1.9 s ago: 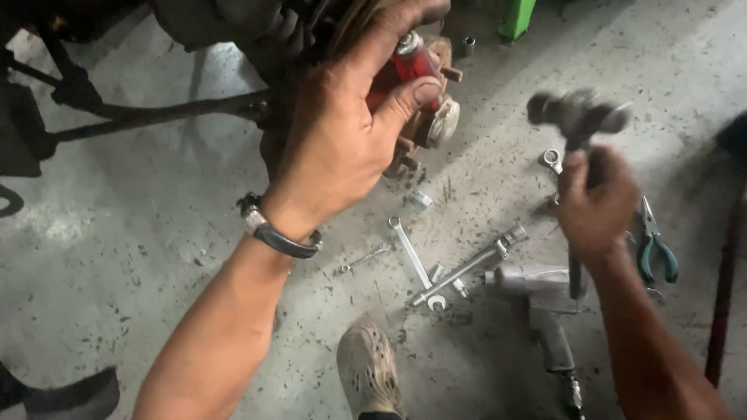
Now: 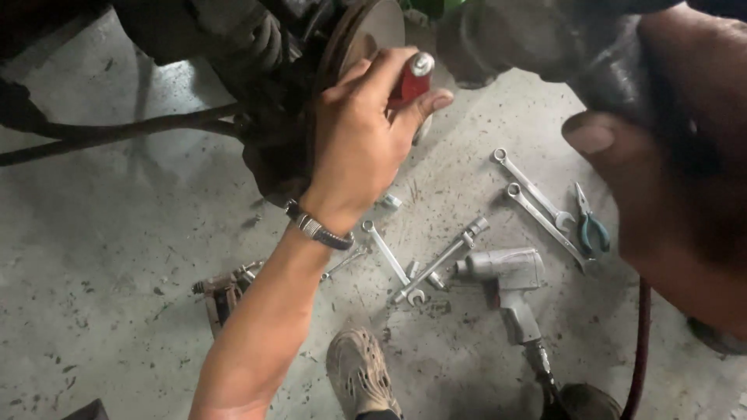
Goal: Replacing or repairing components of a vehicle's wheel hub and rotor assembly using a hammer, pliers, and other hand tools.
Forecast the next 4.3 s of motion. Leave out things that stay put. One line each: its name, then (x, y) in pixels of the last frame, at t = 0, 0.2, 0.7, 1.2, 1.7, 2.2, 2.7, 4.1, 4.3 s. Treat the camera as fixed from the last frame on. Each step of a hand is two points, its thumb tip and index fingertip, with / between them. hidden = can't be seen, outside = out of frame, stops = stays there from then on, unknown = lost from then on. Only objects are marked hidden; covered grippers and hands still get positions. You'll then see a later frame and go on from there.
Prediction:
ball-peen hammer: hidden hidden hidden (535, 60) (487, 55) (445, 51) hidden (596, 86) (584, 83)
red-handled screwdriver: (413, 82) (424, 72) (426, 80) (432, 94) (423, 82) (414, 88) (448, 59) (422, 54) (362, 106)
left hand: (449, 95)/(423, 59) (464, 94)/(430, 58) (461, 104)/(430, 62) (472, 106)/(440, 78) (459, 97)/(429, 76) (449, 100)/(421, 84) (481, 87)/(469, 40) (447, 68)/(431, 36) (397, 125)/(377, 97)

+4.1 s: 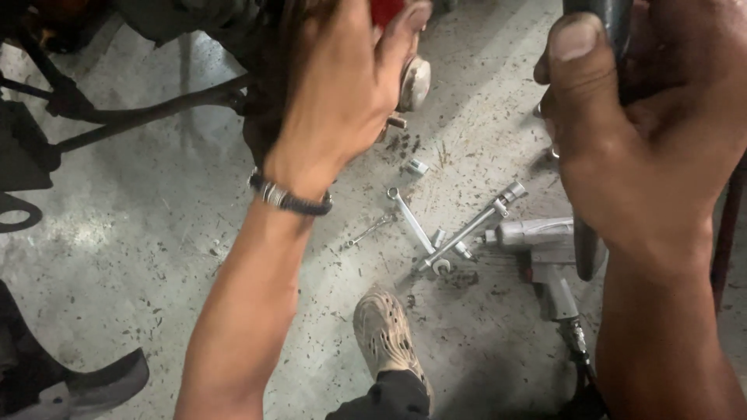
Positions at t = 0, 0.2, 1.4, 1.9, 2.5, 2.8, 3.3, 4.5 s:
ball-peen hammer: (598, 23) (586, 21) hidden hidden hidden (543, 70) (553, 58) outside
red-handled screwdriver: (386, 12) (322, 83) (399, 23) (408, 29) (393, 16) (400, 18) (397, 9) (365, 2)
left hand: (415, 24)/outside (361, 101)/(343, 71) (442, 29)/(421, 7) (442, 42)/(421, 13) (422, 29)/(404, 2) outside outside (406, 9)/outside
right hand: (582, 72)/(594, 14) (568, 42)/(584, 5) unknown

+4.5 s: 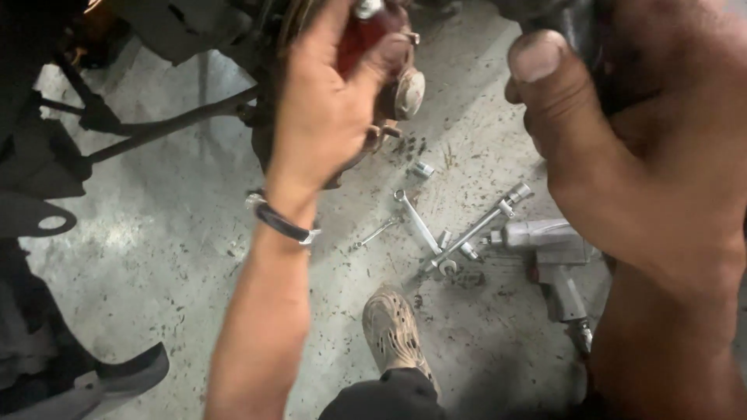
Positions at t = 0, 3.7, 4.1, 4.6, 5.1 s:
ball-peen hammer: (560, 18) hidden (390, 8) (276, 28) (386, 23)
red-handled screwdriver: (368, 37) (366, 65) (341, 82) (321, 97) (352, 82)
left hand: (403, 42)/outside (394, 86)/(348, 57) (375, 98)/(336, 83) (346, 103)/(338, 92) (365, 97)/(360, 82)

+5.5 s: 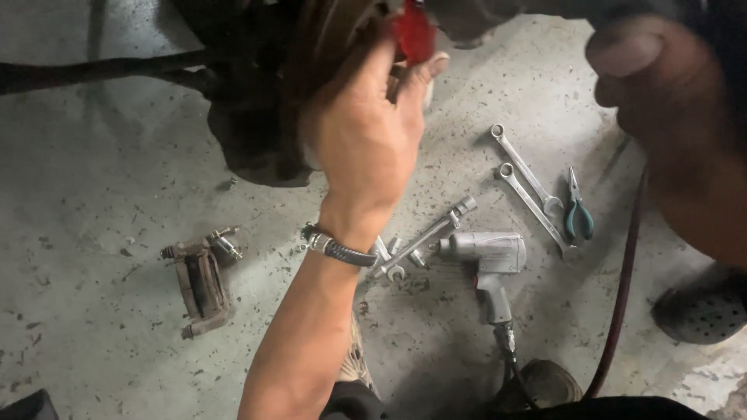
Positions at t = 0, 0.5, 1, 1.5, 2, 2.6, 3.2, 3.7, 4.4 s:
ball-peen hammer: (537, 9) (540, 3) outside (582, 273) (584, 302) (569, 301) (547, 300) (542, 302) (532, 306)
red-handled screwdriver: (414, 35) (435, 23) (446, 59) (455, 86) (462, 105) (516, 202) (502, 212) (487, 222) (487, 222)
large combination wrench: (525, 169) (525, 169) (525, 169) (525, 169) (525, 169) (525, 169) (540, 174) (611, 73) (464, 111)
left hand: (434, 67)/(424, 38) (449, 58)/(425, 36) (450, 69)/(416, 18) (406, 57)/(409, 38) (379, 84)/(383, 68) (479, 205)/(474, 195) (529, 122)/(510, 109) (674, 83)/(633, 42) (685, 179)/(651, 137)

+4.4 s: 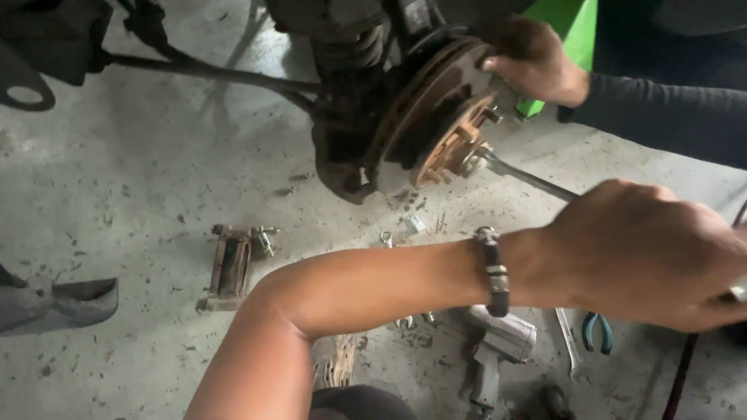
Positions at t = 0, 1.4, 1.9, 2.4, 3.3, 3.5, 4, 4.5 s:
ball-peen hammer: (553, 402) (602, 404) (608, 210) outside (609, 411) (606, 397) (621, 397) (621, 397)
large combination wrench: (549, 187) (685, 208) (532, 283) (449, 324) (405, 328) stops
metal hub dust cap: (474, 160) (474, 160) (474, 160) (474, 160) (480, 234) (481, 244) (494, 196) (494, 196)
teal-handled needle-nose pliers: (596, 325) (596, 325) (596, 325) (596, 325) (596, 325) (596, 325) (596, 325) (626, 332)
left hand: outside/(733, 260) (653, 196)/(700, 154) (607, 133)/(625, 106) (474, 320)/(476, 292) (474, 280)/(486, 276) (488, 259)/(488, 242) (440, 268)/(441, 249) (456, 245)/(435, 190)
right hand: (486, 70)/(483, 50) outside (640, 277)/(696, 224) outside outside outside (591, 414)/(606, 401) (624, 335)/(615, 342)

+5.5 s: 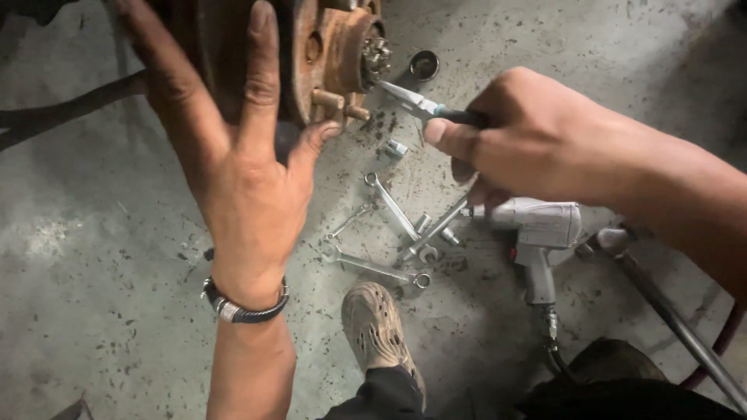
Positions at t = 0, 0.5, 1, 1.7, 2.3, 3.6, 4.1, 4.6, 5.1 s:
teal-handled needle-nose pliers: (438, 112) (417, 99) (388, 60) (498, 68) (519, 67) (508, 92) (507, 105) (472, 106) (492, 113)
left hand: (319, 155)/(265, 72) (318, 150)/(259, 64) (323, 153)/(265, 66) (323, 150)/(280, 61) (326, 147)/(290, 45) (365, 155)/(305, 42) (349, 161)/(283, 77) (358, 167)/(280, 92) (366, 179)/(295, 101)
right hand: (430, 132)/(477, 179) (431, 129)/(464, 183) (428, 91)/(486, 172) (511, 120)/(512, 118) (509, 93)/(519, 77) (508, 122)/(543, 130) (552, 138)/(578, 149) (534, 146)/(573, 155) (527, 141)/(571, 139)

